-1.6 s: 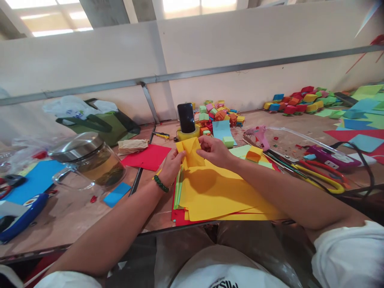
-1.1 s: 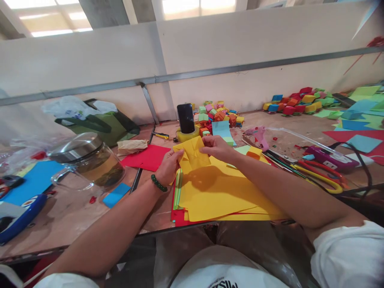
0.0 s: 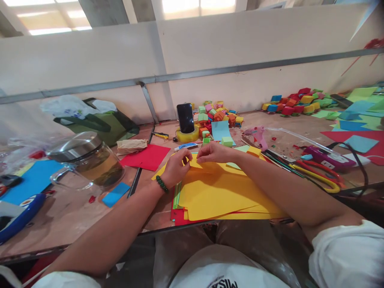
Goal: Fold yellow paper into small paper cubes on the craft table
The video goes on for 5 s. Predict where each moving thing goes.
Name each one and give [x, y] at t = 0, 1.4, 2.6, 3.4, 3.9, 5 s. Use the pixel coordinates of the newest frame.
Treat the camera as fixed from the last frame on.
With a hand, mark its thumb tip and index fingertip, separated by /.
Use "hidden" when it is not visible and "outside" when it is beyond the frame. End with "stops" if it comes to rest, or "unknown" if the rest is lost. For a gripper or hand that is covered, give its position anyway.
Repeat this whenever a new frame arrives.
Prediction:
small yellow paper sheet: [194, 161] [192, 147] [194, 153] [196, 162] [198, 166] [202, 165]
left hand: [186, 164]/[191, 161] [185, 146]/[181, 153] [192, 153]/[193, 152] [190, 164]/[193, 162] [194, 174]/[199, 178] [190, 181]/[194, 187]
right hand: [197, 161]/[200, 164] [202, 150]/[194, 136] unknown

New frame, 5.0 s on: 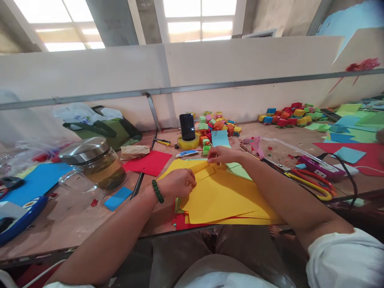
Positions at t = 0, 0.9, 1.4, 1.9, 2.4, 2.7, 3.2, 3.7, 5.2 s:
small yellow paper sheet: [202, 170] [193, 162] [195, 158] [197, 166] [195, 161] [194, 161] [194, 160] [189, 156] [192, 153]
right hand: [209, 165]/[210, 163] [200, 160]/[194, 148] [198, 161]/[193, 154] [200, 160]/[194, 145] [199, 160]/[196, 147] [195, 163]/[195, 149] [195, 159]/[194, 157] [201, 166]/[193, 158] [196, 156]/[197, 144]

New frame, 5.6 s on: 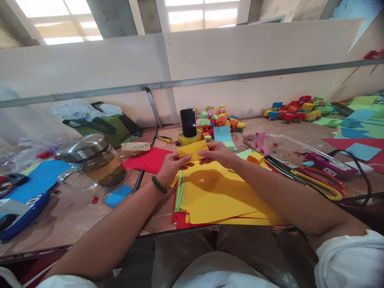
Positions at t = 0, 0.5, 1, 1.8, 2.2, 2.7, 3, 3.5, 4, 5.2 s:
left hand: [195, 156]/[193, 154] [193, 156]/[192, 154] [193, 155]/[192, 154] [193, 157]/[192, 156] [194, 157]/[193, 155] [188, 157]/[191, 154] [184, 155]/[192, 157] [196, 162]/[196, 158] [190, 156]/[192, 157] [186, 158]/[191, 151]
right hand: [196, 155]/[196, 153] [197, 157]/[196, 152] [197, 155]/[197, 153] [199, 158]/[195, 154] [200, 156]/[196, 153] [202, 155]/[197, 153] [204, 157]/[201, 156] [203, 156]/[200, 155] [199, 156]/[200, 152] [205, 155]/[200, 154]

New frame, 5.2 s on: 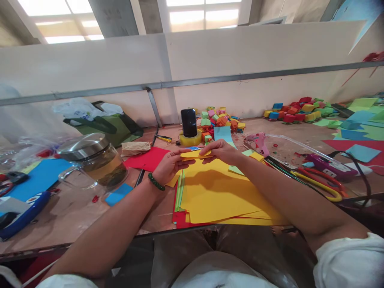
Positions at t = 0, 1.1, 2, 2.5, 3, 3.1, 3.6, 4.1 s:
small yellow paper sheet: [194, 154] [195, 164] [198, 170] [197, 172] [198, 168] [198, 168] [195, 165] [198, 163]
left hand: [186, 157]/[191, 151] [196, 165]/[189, 166] [201, 171]/[197, 174] [203, 170]/[199, 177] [203, 168]/[196, 174] [203, 167]/[196, 174] [200, 163]/[198, 170] [198, 161]/[194, 169]
right hand: [206, 155]/[200, 154] [210, 160]/[203, 162] [199, 175]/[209, 175] [198, 177]/[205, 176] [199, 164]/[201, 168] [201, 162]/[204, 165] [196, 162]/[198, 164] [202, 158]/[204, 159]

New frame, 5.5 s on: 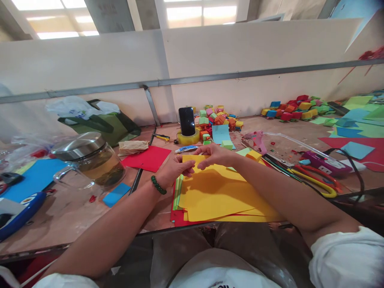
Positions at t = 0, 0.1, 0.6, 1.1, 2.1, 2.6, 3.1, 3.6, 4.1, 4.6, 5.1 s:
small yellow paper sheet: [193, 162] [193, 163] [192, 164] [193, 163] [195, 162] [196, 163] [197, 163] [198, 161] [199, 159] [200, 159] [197, 163]
left hand: [200, 162]/[193, 166] [199, 162]/[194, 167] [200, 165]/[196, 170] [194, 164]/[189, 167] [195, 161]/[195, 166] [193, 161]/[194, 167] [194, 161]/[192, 167] [193, 160]/[191, 164] [200, 167]/[190, 175] [198, 168]/[187, 175] [196, 162]/[186, 173]
right hand: [197, 169]/[194, 159] [198, 169]/[194, 160] [196, 169]/[193, 159] [205, 157]/[201, 151] [197, 159]/[197, 160] [209, 151]/[209, 153] [199, 160]/[202, 160] [202, 157]/[206, 157] [198, 167]/[199, 160] [200, 166]/[204, 162] [200, 158]/[200, 162]

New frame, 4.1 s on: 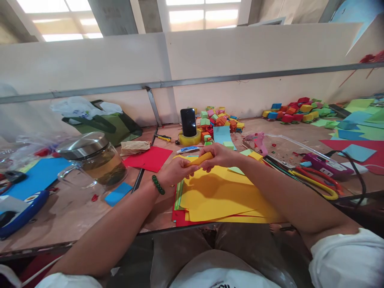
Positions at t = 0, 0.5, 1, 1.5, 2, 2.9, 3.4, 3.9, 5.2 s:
small yellow paper sheet: [200, 160] [202, 160] [199, 164] [194, 149] [197, 156] [195, 162] [197, 160] [197, 162] [200, 169]
left hand: [202, 168]/[191, 175] [200, 168]/[188, 175] [197, 163]/[187, 173] [192, 153]/[193, 161] [200, 169]/[195, 174] [200, 162]/[202, 159] [204, 167]/[205, 164] [199, 166]/[203, 156] [195, 173]/[198, 156]
right hand: [200, 168]/[201, 161] [202, 167]/[205, 163] [201, 159]/[202, 163] [210, 142]/[209, 142] [201, 160]/[199, 147] [195, 155]/[196, 146] [194, 157]/[195, 147] [203, 160]/[197, 147] [199, 165]/[196, 157]

